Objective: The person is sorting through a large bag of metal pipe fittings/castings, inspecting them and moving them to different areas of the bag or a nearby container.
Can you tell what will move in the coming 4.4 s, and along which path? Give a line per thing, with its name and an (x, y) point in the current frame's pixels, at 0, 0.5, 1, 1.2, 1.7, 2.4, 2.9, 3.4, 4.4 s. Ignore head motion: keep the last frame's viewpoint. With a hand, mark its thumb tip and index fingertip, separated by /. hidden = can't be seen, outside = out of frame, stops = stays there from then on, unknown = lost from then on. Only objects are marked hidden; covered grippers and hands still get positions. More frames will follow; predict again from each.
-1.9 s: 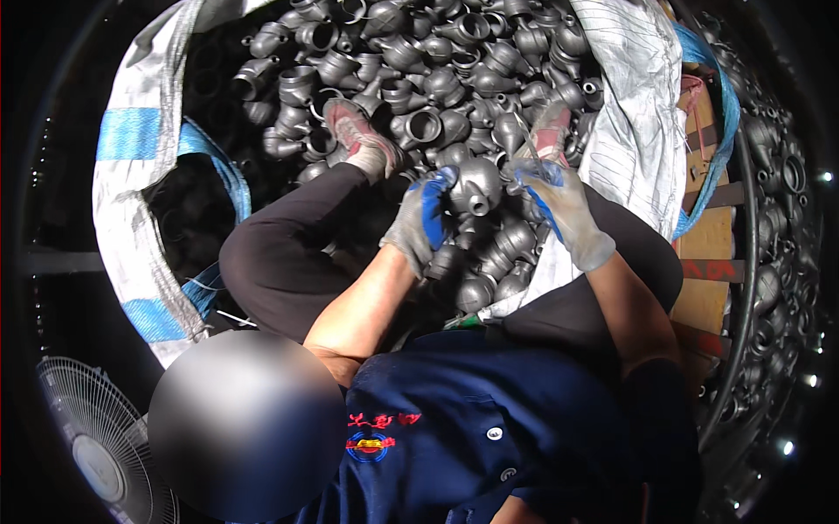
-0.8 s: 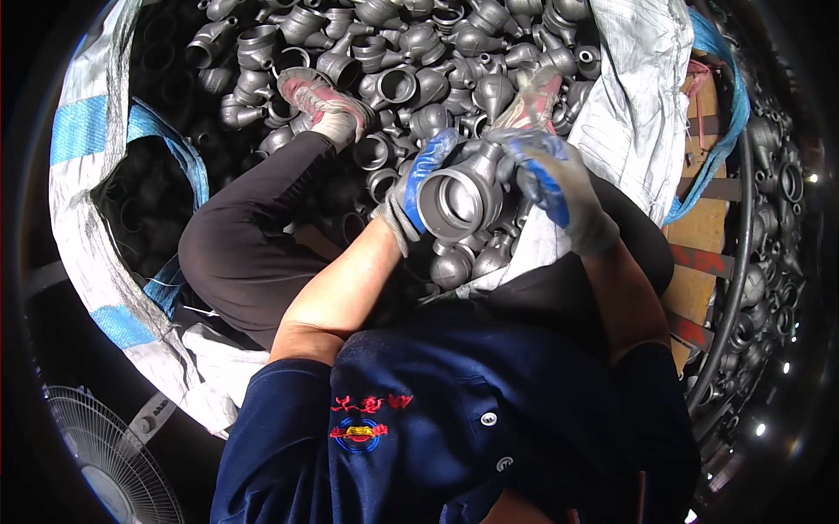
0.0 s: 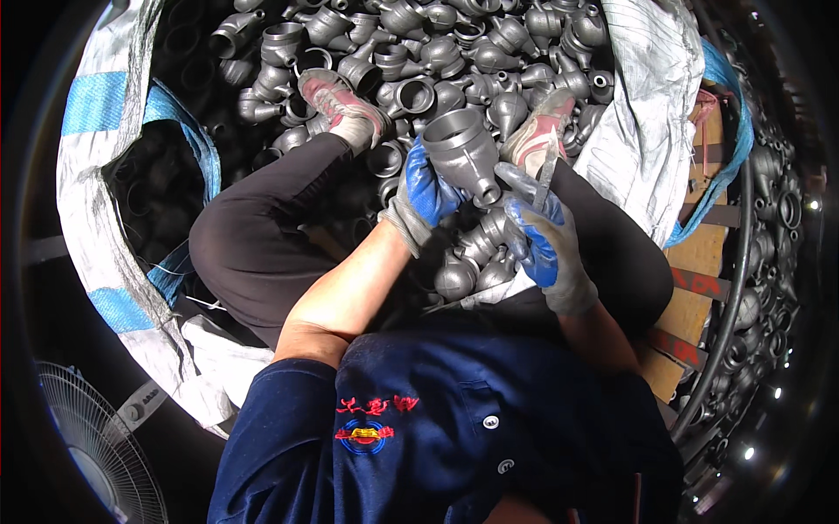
grey cast metal reducer elbow: (461, 152) (450, 159) (467, 154) (471, 152) (477, 161) (480, 152) (481, 151) (479, 155) (459, 173)
thin metal scraper blade: (547, 170) (519, 190) (538, 172) (555, 153) (562, 156) (563, 150) (553, 154) (552, 158) hidden
left hand: (437, 127)/(466, 118) (425, 130)/(456, 125) (430, 126)/(459, 121) (430, 125)/(456, 118) (437, 133)/(462, 129) (437, 125)/(454, 119) (449, 152)/(454, 117) (438, 128)/(455, 118) (433, 142)/(445, 146)
right hand: (521, 208)/(505, 177) (495, 219)/(486, 199) (499, 207)/(505, 174) (520, 194)/(518, 168) (531, 187)/(528, 165) (545, 182)/(533, 162) (545, 177)/(528, 174) (544, 168)/(527, 177) (507, 184)/(497, 172)

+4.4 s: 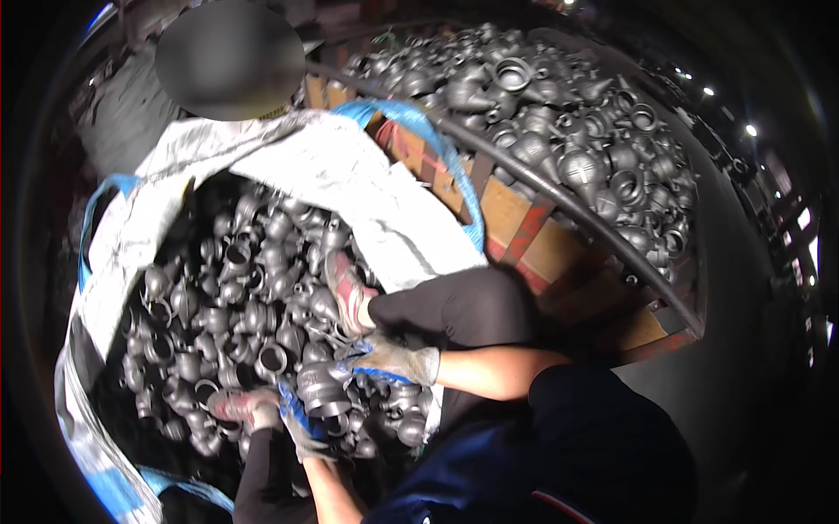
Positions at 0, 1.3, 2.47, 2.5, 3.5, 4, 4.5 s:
grey cast metal reducer elbow: hidden hidden (323, 366) (326, 369) (322, 363) (321, 369) (342, 375)
thin metal scraper blade: hidden hidden hidden hidden (342, 308) (351, 306) (363, 304)
left hand: (295, 385)/(306, 376) (238, 361)/(216, 362) (306, 360)/(303, 323) (315, 362)/(313, 325) (290, 371)/(309, 354) (297, 369)/(309, 353) (319, 378)/(330, 366)
right hand: (341, 370)/(336, 365) (376, 318)/(367, 306) (355, 333)/(345, 322) (354, 336)/(344, 326) (357, 333)/(348, 334) (354, 337)/(344, 336) (345, 335)/(331, 335)

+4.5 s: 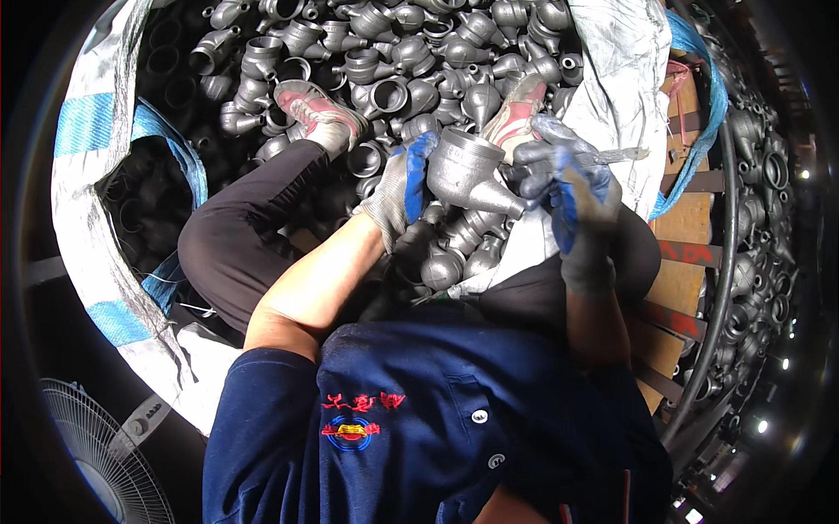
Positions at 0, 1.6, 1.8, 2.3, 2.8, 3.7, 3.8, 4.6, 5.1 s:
grey cast metal reducer elbow: (468, 173) (633, 290) (630, 373) (519, 402) hidden hidden hidden hidden hidden
grey cast metal reducer elbow: (387, 97) hidden hidden hidden hidden (383, 101) (385, 95) (390, 95) (447, 112)
thin metal scraper blade: (611, 156) (692, 304) (630, 356) (551, 404) (551, 354) (520, 151) (522, 149) (518, 148) (518, 133)
left hand: (448, 153)/(466, 154) (575, 160)/(578, 155) (589, 141)/(604, 157) (437, 83)/(445, 79) (382, 128)/(391, 110) (388, 122)/(388, 110) (387, 108)/(387, 109) (384, 125)/(377, 124) (418, 123)/(422, 113)
right hand: (565, 155)/(540, 138) (640, 322)/(644, 299) (642, 402)/(651, 386) (532, 406)/(533, 403) (576, 393)/(574, 384) (512, 179)/(498, 182) (512, 173)/(498, 177) (504, 166)/(496, 171) (493, 159)/(501, 142)

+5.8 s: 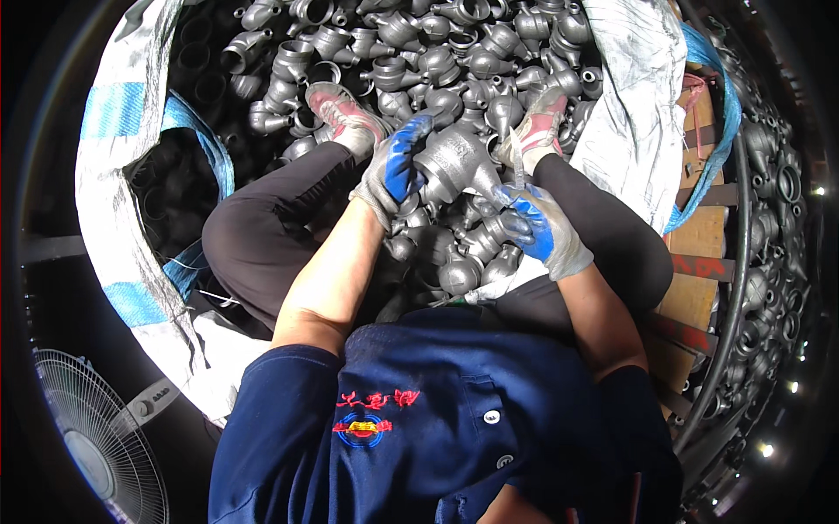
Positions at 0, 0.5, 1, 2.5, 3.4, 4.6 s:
grey cast metal reducer elbow: (456, 162) (463, 165) (476, 164) (475, 161) (470, 150) hidden
thin metal scraper blade: (518, 164) (527, 172) (551, 161) (543, 165) (534, 150) hidden
left hand: (430, 119)/(454, 116) (457, 176)/(470, 161) (450, 146)/(476, 151) (445, 134)/(469, 138) (428, 113)/(438, 122) unknown
right hand: (513, 189)/(497, 190) (503, 195)/(501, 159) (523, 176)/(518, 168) (511, 191)/(514, 170) (536, 171)/(508, 181) (537, 179)/(518, 176)

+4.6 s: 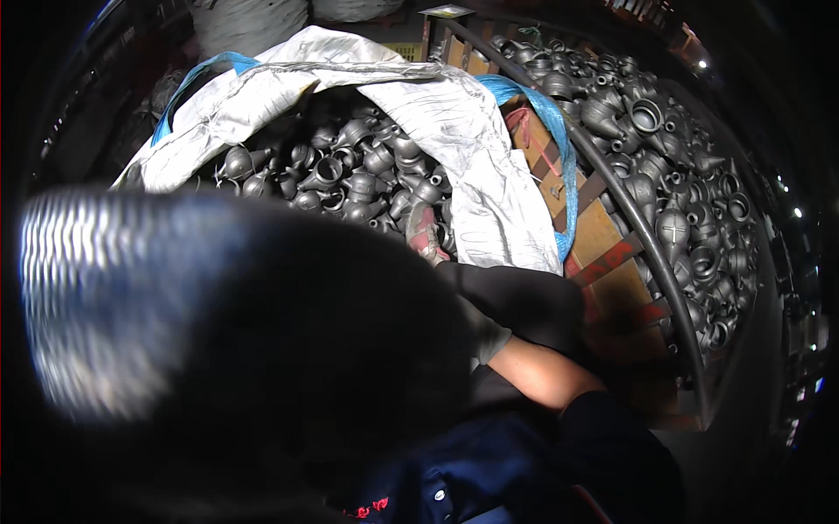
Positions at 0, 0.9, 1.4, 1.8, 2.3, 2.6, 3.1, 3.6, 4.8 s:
grey cast metal reducer elbow: hidden (374, 289) (385, 314) (386, 311) (387, 309) (385, 304) (381, 308) (387, 308) (339, 330)
thin metal scraper blade: hidden (425, 267) (430, 283) (430, 286) (432, 283) (432, 282) (429, 278) (440, 268) (427, 300)
left hand: (216, 451)/(99, 270) (174, 457)/(139, 303) (139, 501)/(90, 396) outside unknown
right hand: (425, 301)/(409, 309) (418, 295)/(398, 293) (424, 329)/(412, 322) (421, 327)/(410, 323) (428, 303)/(416, 318) (423, 316)/(409, 315) (428, 298)/(415, 296) (428, 303)/(417, 286) (376, 326)/(361, 305)

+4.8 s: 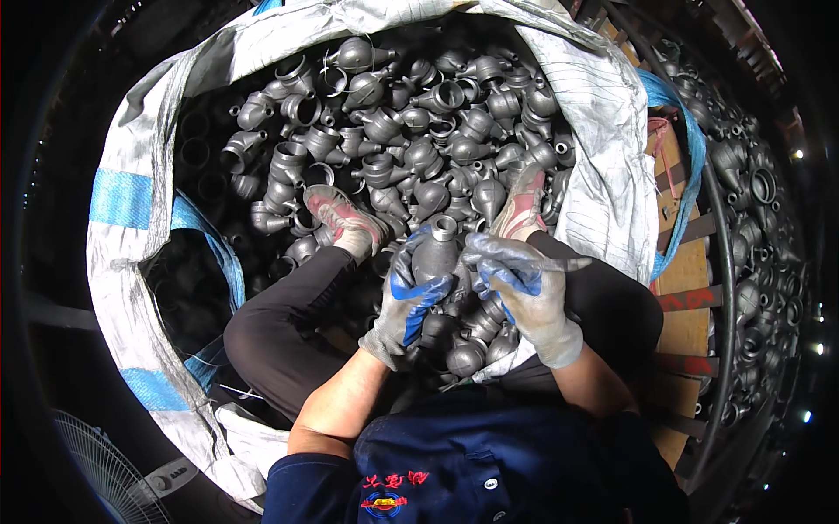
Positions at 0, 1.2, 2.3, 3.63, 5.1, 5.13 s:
grey cast metal reducer elbow: (435, 258) (669, 288) (564, 453) hidden hidden hidden
grey cast metal reducer elbow: hidden hidden hidden (371, 179) (479, 255) (479, 254)
thin metal scraper blade: (557, 265) hidden hidden (545, 248) (553, 227) (553, 227)
left hand: (452, 279)/(439, 239) (498, 214)/(513, 197) (409, 276)/(416, 262) (382, 173)/(373, 169) (419, 236)/(428, 220) (416, 238)/(430, 227)
right hand: (490, 270)/(485, 242) (677, 323)/(677, 305) (579, 466)/(587, 458) (535, 273)/(517, 272) (514, 245)/(511, 232) (516, 243)/(512, 231)

